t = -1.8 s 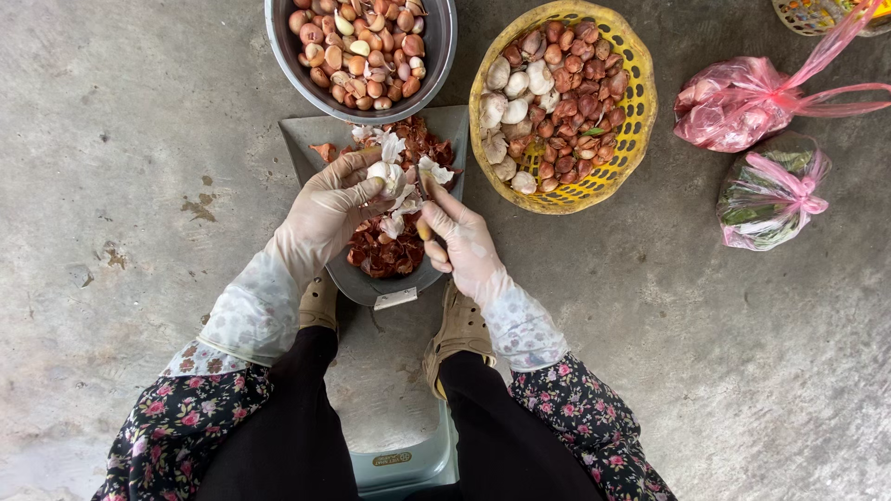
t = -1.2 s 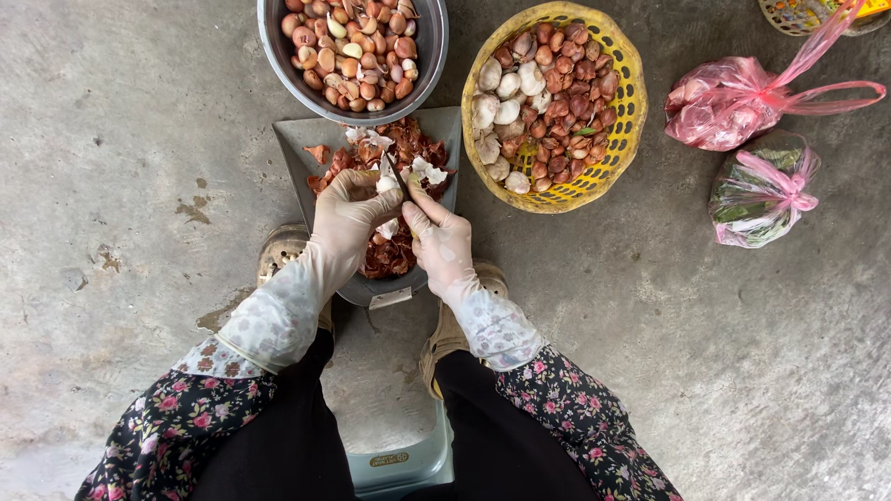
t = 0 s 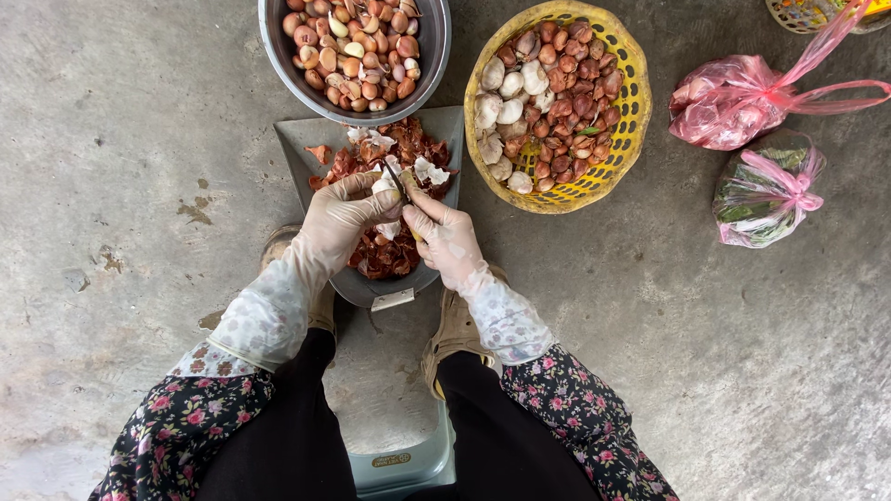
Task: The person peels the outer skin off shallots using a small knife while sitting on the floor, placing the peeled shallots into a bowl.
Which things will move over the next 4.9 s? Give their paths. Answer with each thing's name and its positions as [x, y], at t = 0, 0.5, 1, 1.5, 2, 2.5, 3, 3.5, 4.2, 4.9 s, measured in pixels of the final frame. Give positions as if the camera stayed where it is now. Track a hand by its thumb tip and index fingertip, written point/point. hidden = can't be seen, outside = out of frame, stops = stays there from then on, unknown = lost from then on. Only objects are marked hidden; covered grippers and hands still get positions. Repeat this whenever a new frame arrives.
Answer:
small dark-bladed knife: [400, 186] [414, 203] [407, 200] [399, 204] [422, 190] [459, 176] [468, 160] [417, 189] [424, 168] [434, 178]
white garlic bulb: [386, 188] [393, 206] [388, 195] [384, 200] [401, 193] [405, 194] [401, 198] [392, 182] [396, 181] [395, 201]
left hand: [387, 195]/[389, 178] [378, 200]/[400, 184] [371, 187]/[387, 179] [372, 183]/[390, 191] [386, 181]/[401, 170] [392, 191]/[405, 177] [391, 196]/[397, 178] [384, 176]/[397, 182] [393, 183]/[382, 191] [390, 177]/[387, 204]
right hand: [407, 210]/[403, 182] [413, 207]/[410, 185] [411, 220]/[407, 177] [417, 222]/[399, 188] [436, 203]/[423, 172] [436, 193]/[428, 179] [447, 179]/[437, 178] [385, 195]/[395, 180] [414, 185]/[410, 185] [413, 202]/[406, 183]

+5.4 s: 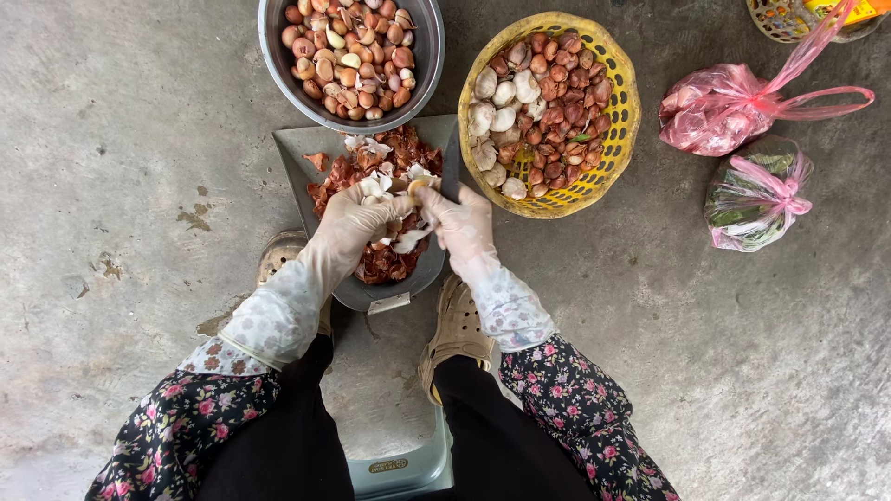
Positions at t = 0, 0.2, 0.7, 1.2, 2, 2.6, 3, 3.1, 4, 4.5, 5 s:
small dark-bladed knife: [450, 173] [425, 178] [393, 194] [397, 190] [414, 188] [404, 189] [409, 185] [410, 183] [441, 183] [409, 195] [421, 203]
white garlic bulb: [391, 203] [392, 208] [368, 193] [373, 191] [389, 189] [387, 189] [390, 191] [391, 189] [388, 203] [385, 191] [381, 188]
left hand: [408, 202]/[395, 204] [392, 197]/[394, 196] [382, 192]/[380, 189] [391, 191]/[388, 186] [387, 182]/[392, 182] [383, 178]/[385, 180] [384, 180]/[394, 177] [381, 182]/[389, 178] [380, 204]/[394, 182] [389, 198]/[389, 172] [372, 185]/[373, 184]
right hand: [419, 192]/[421, 189] [412, 199]/[408, 188] [399, 216]/[403, 179] [399, 209]/[402, 184] [429, 195]/[407, 182] [416, 206]/[404, 178] [424, 198]/[410, 174] [424, 199]/[410, 177] [444, 185]/[439, 164] [424, 201]/[405, 188] [427, 200]/[411, 215]

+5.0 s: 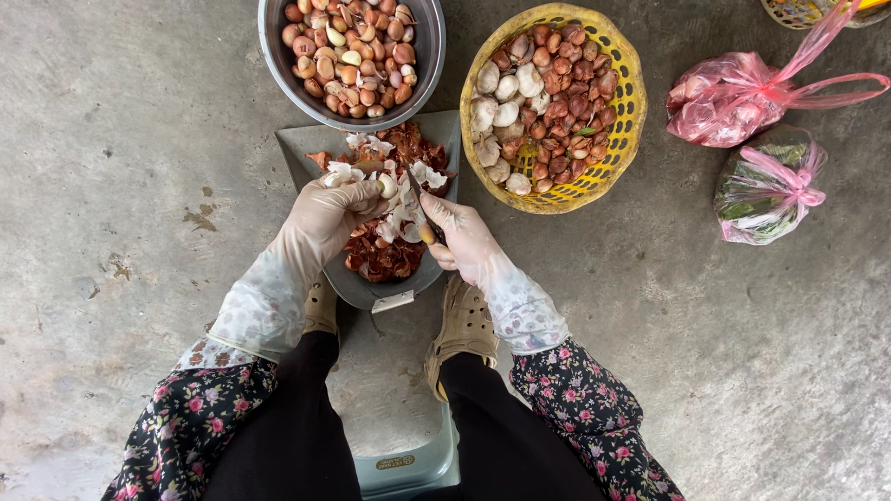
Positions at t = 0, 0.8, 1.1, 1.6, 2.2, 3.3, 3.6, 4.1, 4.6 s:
small dark-bladed knife: [422, 199] [422, 195] [423, 190] [431, 185] [439, 192] [441, 175] [405, 198] [400, 202] [408, 180]
white garlic bulb: [381, 185] [386, 193] [391, 186] [402, 191] [405, 185] [394, 196] [391, 198] [384, 204] [390, 188]
left hand: [373, 183]/[373, 181] [376, 176]/[386, 173] [371, 172]/[383, 175] [387, 182]/[402, 181] [403, 199]/[408, 169] [402, 209]/[394, 177] [397, 206]/[400, 179] [393, 216]/[390, 197] [396, 190]/[397, 177]
right hand: [428, 196]/[412, 211] [431, 199]/[416, 195] [422, 202]/[417, 186] [417, 200]/[418, 170] [409, 200]/[414, 180] [437, 187]/[431, 160] [415, 216]/[407, 179] [417, 221]/[399, 191] [414, 201]/[411, 171]

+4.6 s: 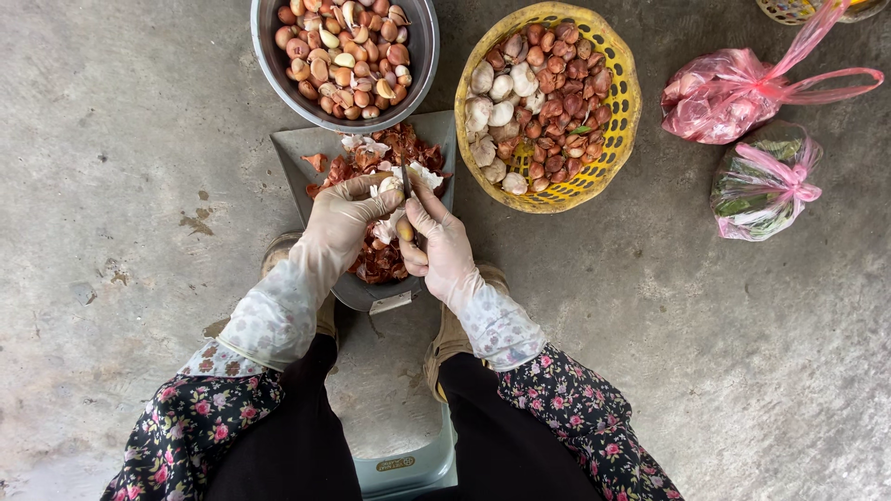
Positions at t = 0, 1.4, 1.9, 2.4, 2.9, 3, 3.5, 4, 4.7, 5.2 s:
small dark-bladed knife: [406, 182] [429, 194] [432, 188] [451, 178] [454, 136] [454, 120] [400, 191] [404, 192] [422, 201] [449, 184]
white garlic bulb: [388, 191] [397, 210] [399, 205] [396, 196] [372, 204] [375, 200] [383, 187] [390, 190] [393, 198] [378, 192]
left hand: [395, 192]/[396, 179] [406, 228]/[402, 198] [407, 217]/[403, 194] [384, 191]/[398, 182] [369, 196]/[376, 186] [371, 191]/[380, 180] [376, 187]/[389, 178] [393, 195]/[391, 185] [387, 201]/[398, 187] [365, 193]/[381, 175]
right hand: [413, 203]/[409, 174] [417, 216]/[409, 204] [417, 198]/[409, 187] [434, 201]/[420, 194] [434, 159]/[427, 137] [443, 141]/[429, 117] [414, 207]/[404, 186] [416, 207]/[402, 199] [441, 202]/[424, 214] [459, 190]/[444, 187]

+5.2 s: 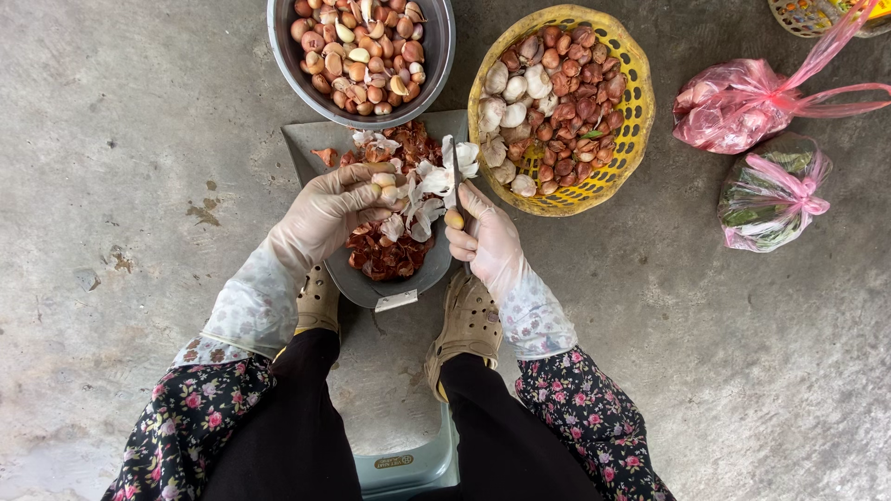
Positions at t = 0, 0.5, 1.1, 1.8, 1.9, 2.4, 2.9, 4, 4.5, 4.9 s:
small dark-bladed knife: [457, 181] [402, 191] [419, 191] [397, 199] [395, 199] [429, 190] [425, 193] [445, 174] [432, 181] [452, 174]
white garlic bulb: [386, 186] [387, 188] [398, 187] [390, 199] [387, 201] [402, 203] [396, 197] [418, 198] [407, 196] [417, 199]
left hand: [372, 186]/[388, 169] [385, 191]/[387, 176] [391, 192]/[401, 177] [394, 205]/[391, 194] [395, 209]/[392, 201] [391, 206]/[407, 188] [384, 192]/[395, 188] [406, 195]/[409, 184] [402, 189]/[401, 189] [413, 194]/[414, 194]
right hand: [466, 187]/[451, 183] [411, 216]/[413, 180] [428, 204]/[422, 180] [406, 221]/[409, 179] [407, 223]/[408, 187] [436, 207]/[432, 185] [427, 209]/[414, 188] [436, 198]/[418, 188] [409, 201]/[408, 189] [427, 188]/[414, 185]

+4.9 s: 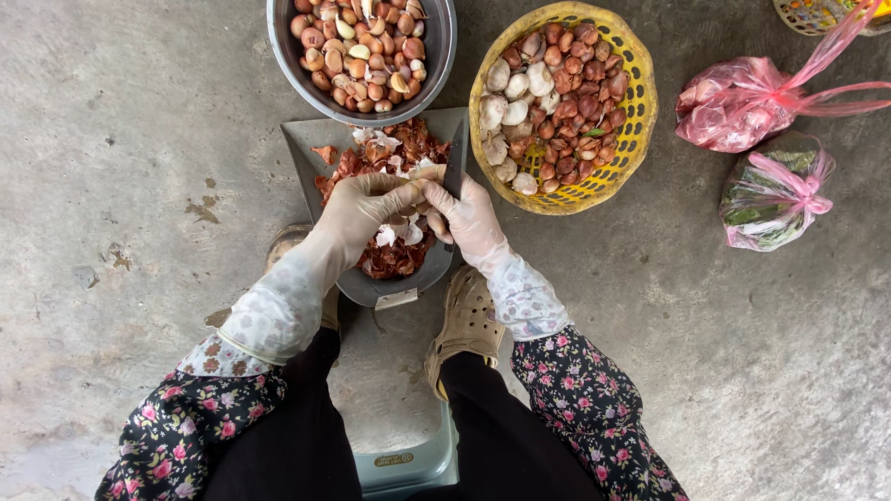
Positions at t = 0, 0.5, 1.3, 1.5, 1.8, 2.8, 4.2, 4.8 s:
small dark-bladed knife: [454, 170] [460, 167] [480, 148] [554, 143] [585, 129] [459, 169] [407, 191] [417, 191]
white garlic bulb: [419, 195] [411, 191] [326, 49] [335, 42] stops
reddish-brown shallot: hidden hidden hidden hidden [557, 156] [418, 202] [402, 190] [404, 197]
left hand: [415, 189]/[415, 190] [399, 183]/[411, 170] [326, 96]/[359, 110] [361, 152]/[375, 160] [371, 157]/[376, 188] [411, 196]/[416, 181] [390, 179]/[399, 178] [398, 180]/[409, 185]
right hand: [429, 183]/[416, 181] [440, 178]/[423, 177] [466, 168]/[452, 156] [539, 151]/[526, 145] [563, 143]/[559, 145] [436, 205]/[435, 196] [420, 215]/[415, 178] [424, 208]/[418, 183]

